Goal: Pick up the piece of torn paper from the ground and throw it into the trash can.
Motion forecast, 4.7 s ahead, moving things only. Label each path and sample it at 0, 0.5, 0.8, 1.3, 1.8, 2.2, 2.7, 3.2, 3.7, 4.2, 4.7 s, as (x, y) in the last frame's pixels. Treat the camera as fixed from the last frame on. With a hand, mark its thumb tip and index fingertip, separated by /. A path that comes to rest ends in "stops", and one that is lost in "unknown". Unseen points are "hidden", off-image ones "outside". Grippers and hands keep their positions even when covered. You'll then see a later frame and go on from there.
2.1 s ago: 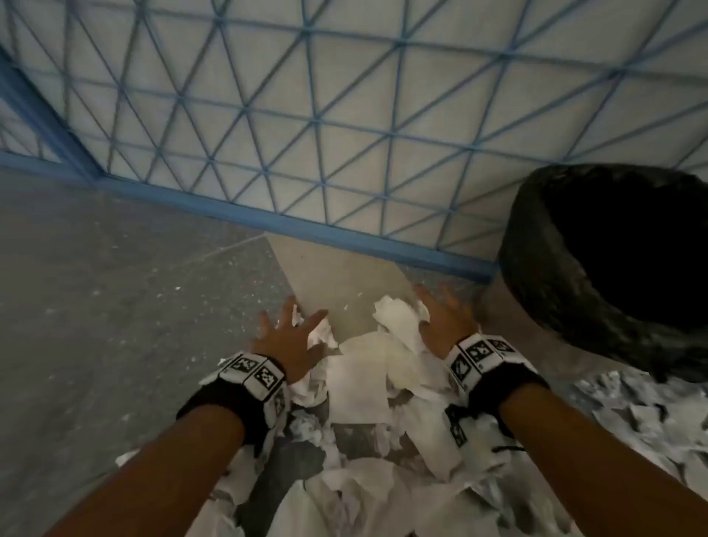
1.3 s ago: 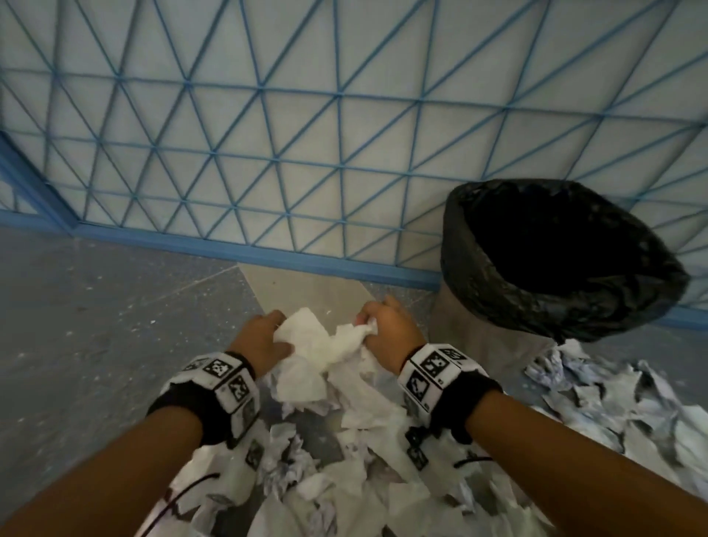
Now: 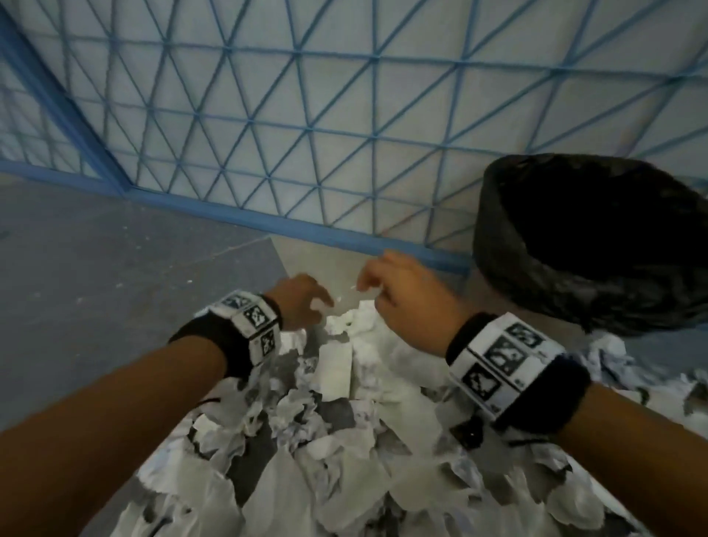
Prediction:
bunch of torn white paper: (334, 369) (321, 364) (303, 340) (539, 88) (593, 197) hidden hidden hidden hidden hidden hidden
bunch of torn white paper: (363, 321) (363, 321) (362, 332) (645, 98) hidden hidden hidden hidden hidden hidden hidden
crumpled white paper scraps: hidden hidden hidden (366, 335) (366, 335) (366, 335) (319, 334) (275, 364) (365, 256) (617, 200) hidden
crumpled white paper scraps: hidden hidden hidden hidden (481, 381) (481, 381) (365, 391) (297, 388) (465, 237) hidden hidden
left hand: (320, 313)/(331, 298) (330, 405)/(339, 365) (322, 352)/(313, 345) (596, 68)/(538, 69) (613, 172)/(583, 204) (362, 330)/(364, 297) (320, 333)/(327, 329) (294, 392)/(289, 357) (386, 246)/(377, 255) (621, 220)/(586, 203) (454, 177)/(458, 150)
right hand: (383, 290)/(360, 279) (362, 394)/(343, 344) (380, 350)/(369, 343) (627, 91)/(639, 55) (616, 176)/(609, 145) (410, 383)/(429, 339) (382, 391)/(370, 377) (318, 410)/(303, 385) (460, 231)/(455, 203) (586, 225)/(583, 214) (443, 221)/(462, 140)

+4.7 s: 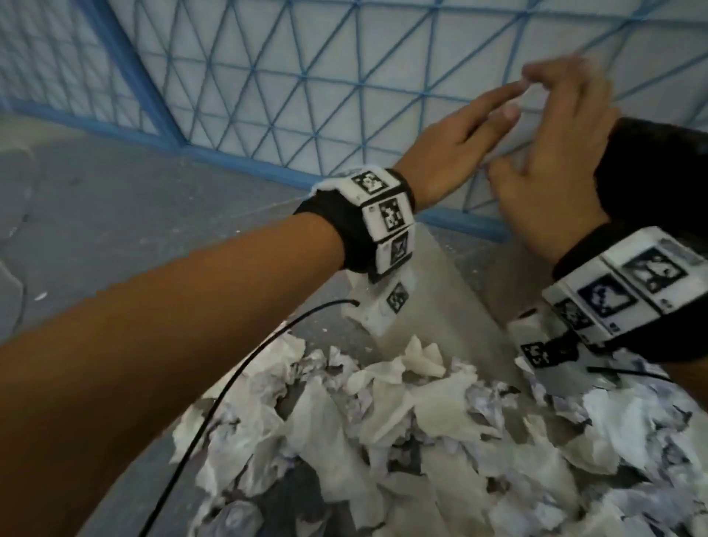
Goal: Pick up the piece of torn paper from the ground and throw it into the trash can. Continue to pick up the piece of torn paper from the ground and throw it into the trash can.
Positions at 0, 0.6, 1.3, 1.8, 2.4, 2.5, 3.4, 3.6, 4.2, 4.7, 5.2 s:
crumpled white paper scraps: (277, 354) (270, 342) (312, 238) (684, 143) hidden hidden hidden hidden hidden hidden hidden
crumpled white paper scraps: hidden (294, 400) (413, 251) (692, 133) hidden hidden hidden hidden hidden hidden hidden
long torn white paper piece: hidden hidden hidden hidden (254, 424) (254, 424) (207, 432) (185, 422) (229, 419) (242, 417) (365, 260)
crumpled white paper scraps: hidden hidden hidden hidden (366, 352) (366, 352) (316, 398) (290, 400) (319, 350) (322, 344) (460, 189)
left hand: (515, 116)/(520, 93) (289, 367)/(276, 317) (344, 239)/(344, 224) (683, 159)/(626, 138) (309, 338)/(314, 304) (269, 378)/(266, 331) (202, 398)/(197, 388) (211, 419)/(172, 422) (232, 436)/(219, 412) (247, 432)/(234, 410) (396, 262)/(381, 247)
right hand: (500, 156)/(527, 79) (287, 435)/(281, 353) (405, 239)/(401, 225) (666, 143)/(683, 111) (392, 322)/(381, 296) (368, 351)/(368, 313) (326, 404)/(306, 397) (266, 502)/(243, 449) (315, 389)/(304, 383) (338, 368)/(334, 363) (447, 230)/(444, 214)

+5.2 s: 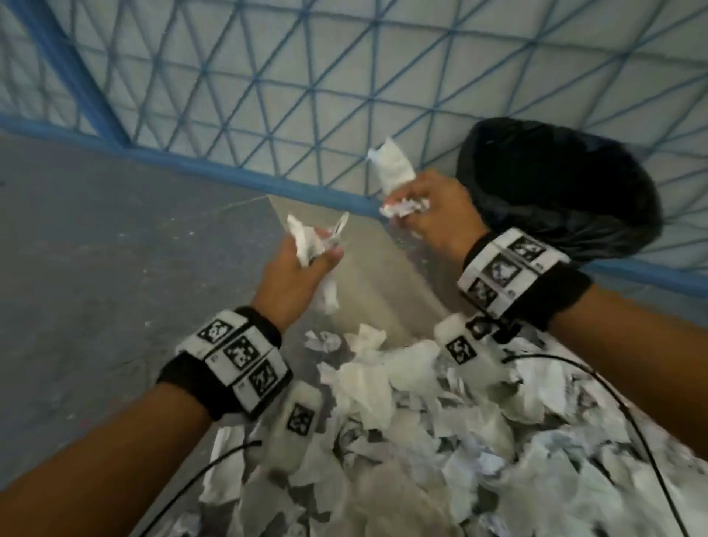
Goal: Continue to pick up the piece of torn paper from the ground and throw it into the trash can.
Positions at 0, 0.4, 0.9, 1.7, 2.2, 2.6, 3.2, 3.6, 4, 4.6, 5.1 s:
long torn white paper piece: (315, 244) (552, 113) hidden hidden hidden hidden hidden hidden hidden hidden hidden
crumpled white paper scraps: (396, 180) (572, 141) hidden hidden hidden hidden hidden hidden hidden hidden hidden
bunch of torn white paper: (382, 371) (382, 371) (382, 371) (358, 352) (521, 130) (528, 165) hidden hidden hidden hidden hidden
crumpled white paper scraps: hidden hidden (227, 456) (227, 456) (227, 456) (227, 456) (227, 456) (258, 447) (195, 494) (189, 511) outside
bunch of torn white paper: hidden hidden hidden hidden (332, 395) (332, 395) (332, 395) (314, 418) (257, 491) (285, 438) (290, 417)
left hand: (344, 247)/(331, 235) (602, 124)/(534, 124) (394, 273)/(400, 248) (349, 349)/(343, 338) (519, 116)/(518, 83) (522, 187)/(508, 181) (261, 390)/(272, 358) (270, 483)/(275, 434) (222, 489)/(212, 459) (184, 520)/(196, 512) outside/(228, 517)
right hand: (388, 217)/(385, 203) (550, 162)/(559, 135) (428, 276)/(418, 273) (362, 359)/(355, 325) (562, 115)/(539, 94) (533, 184)/(533, 160) (308, 370)/(301, 344) (306, 422)/(289, 415) (281, 496)/(230, 507) (297, 435)/(288, 442) (300, 413)/(271, 399)

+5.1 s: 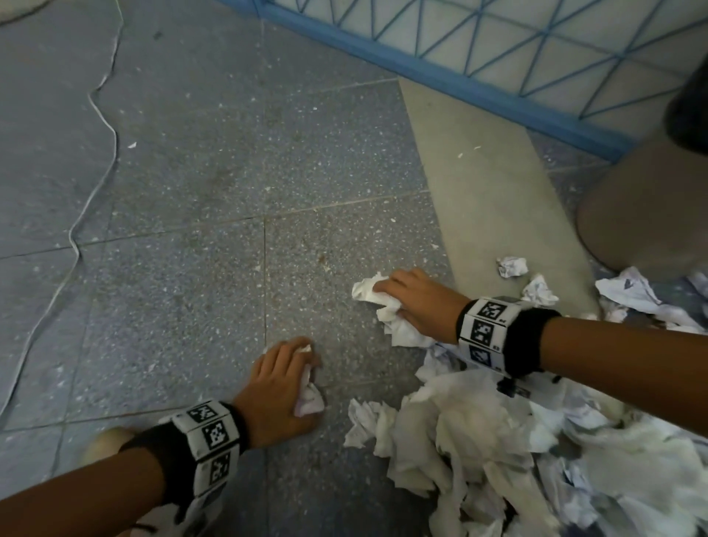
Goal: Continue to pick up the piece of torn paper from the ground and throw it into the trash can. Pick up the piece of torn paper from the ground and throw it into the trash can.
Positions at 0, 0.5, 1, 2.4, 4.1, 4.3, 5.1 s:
crumpled white paper scraps: (306, 385) (361, 301) outside hidden hidden hidden hidden
bunch of torn white paper: (385, 304) (415, 233) outside hidden hidden hidden hidden
crumpled white paper scraps: hidden hidden (603, 295) (516, 290) outside outside hidden
bunch of torn white paper: hidden hidden hidden hidden (553, 369) (553, 369) (507, 367)
left hand: (325, 425)/(316, 364) (373, 300)/(375, 295) outside (456, 333)/(462, 312) outside outside (462, 376)/(486, 354)
right hand: (396, 304)/(371, 283) (425, 223)/(416, 214) outside (531, 301)/(511, 279) outside outside (542, 417)/(527, 350)

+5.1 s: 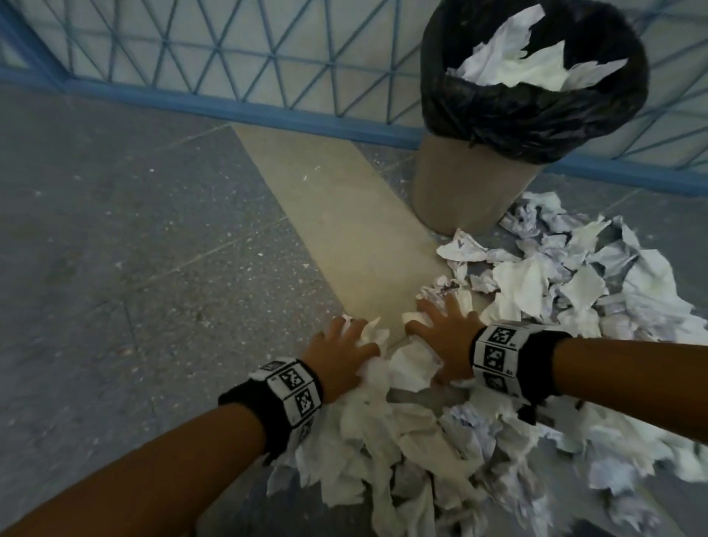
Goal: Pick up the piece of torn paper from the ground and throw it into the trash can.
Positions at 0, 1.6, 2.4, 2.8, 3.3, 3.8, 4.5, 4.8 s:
bunch of torn white paper: (393, 349) (528, 66) hidden hidden hidden hidden hidden hidden
crumpled white paper wad: hidden (361, 407) (352, 438) (335, 360) (320, 346) (290, 322) (291, 321) (294, 330)
bunch of torn white paper: hidden hidden hidden (329, 480) (313, 461) (258, 454) (266, 437) (270, 435)
left hand: (361, 374)/(376, 345) (515, 62)/(499, 65) (320, 516)/(354, 462) (322, 381)/(334, 357) (307, 380)/(310, 349) (273, 341)/(278, 320) (288, 341)/(284, 307) (292, 343)/(297, 295)
right hand: (433, 379)/(406, 327) (540, 86)/(532, 88) (385, 383)/(350, 351) (363, 344)/(358, 349) (373, 486)/(329, 487) (299, 456)/(258, 475) (282, 432)/(264, 444) (294, 444)/(270, 436)

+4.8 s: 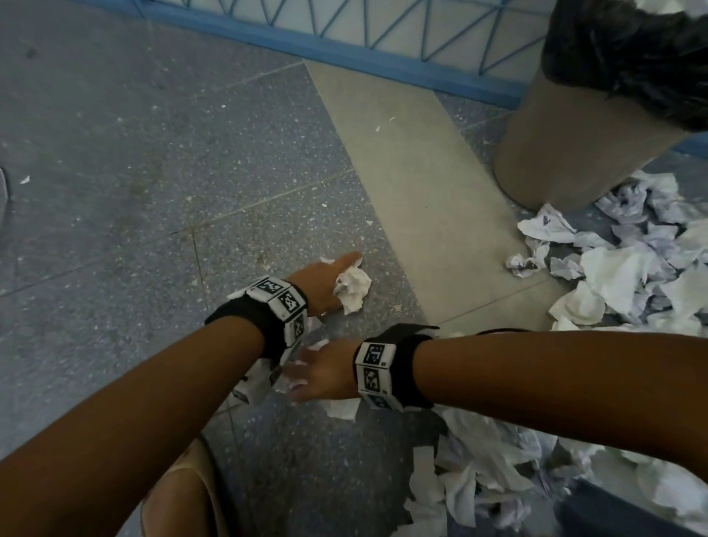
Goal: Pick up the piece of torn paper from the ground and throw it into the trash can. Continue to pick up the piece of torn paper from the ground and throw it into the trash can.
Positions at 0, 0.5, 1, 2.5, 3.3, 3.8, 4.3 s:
crumpled white paper wad: (351, 287) (392, 163) outside hidden hidden hidden hidden
bunch of torn white paper: (321, 382) (436, 222) outside hidden hidden hidden hidden
torn white paper piece: hidden (452, 388) (452, 388) (458, 396) (530, 195) outside outside
crumpled printed paper scraps: (548, 226) (548, 226) (548, 226) (490, 258) (592, 132) outside outside
left hand: (349, 299)/(359, 252) (409, 185)/(409, 153) outside (455, 375)/(468, 363) (537, 200)/(516, 203) outside outside
right hand: (342, 395)/(318, 383) (456, 198)/(420, 196) outside (492, 252)/(485, 239) (626, 120)/(612, 94) outside outside

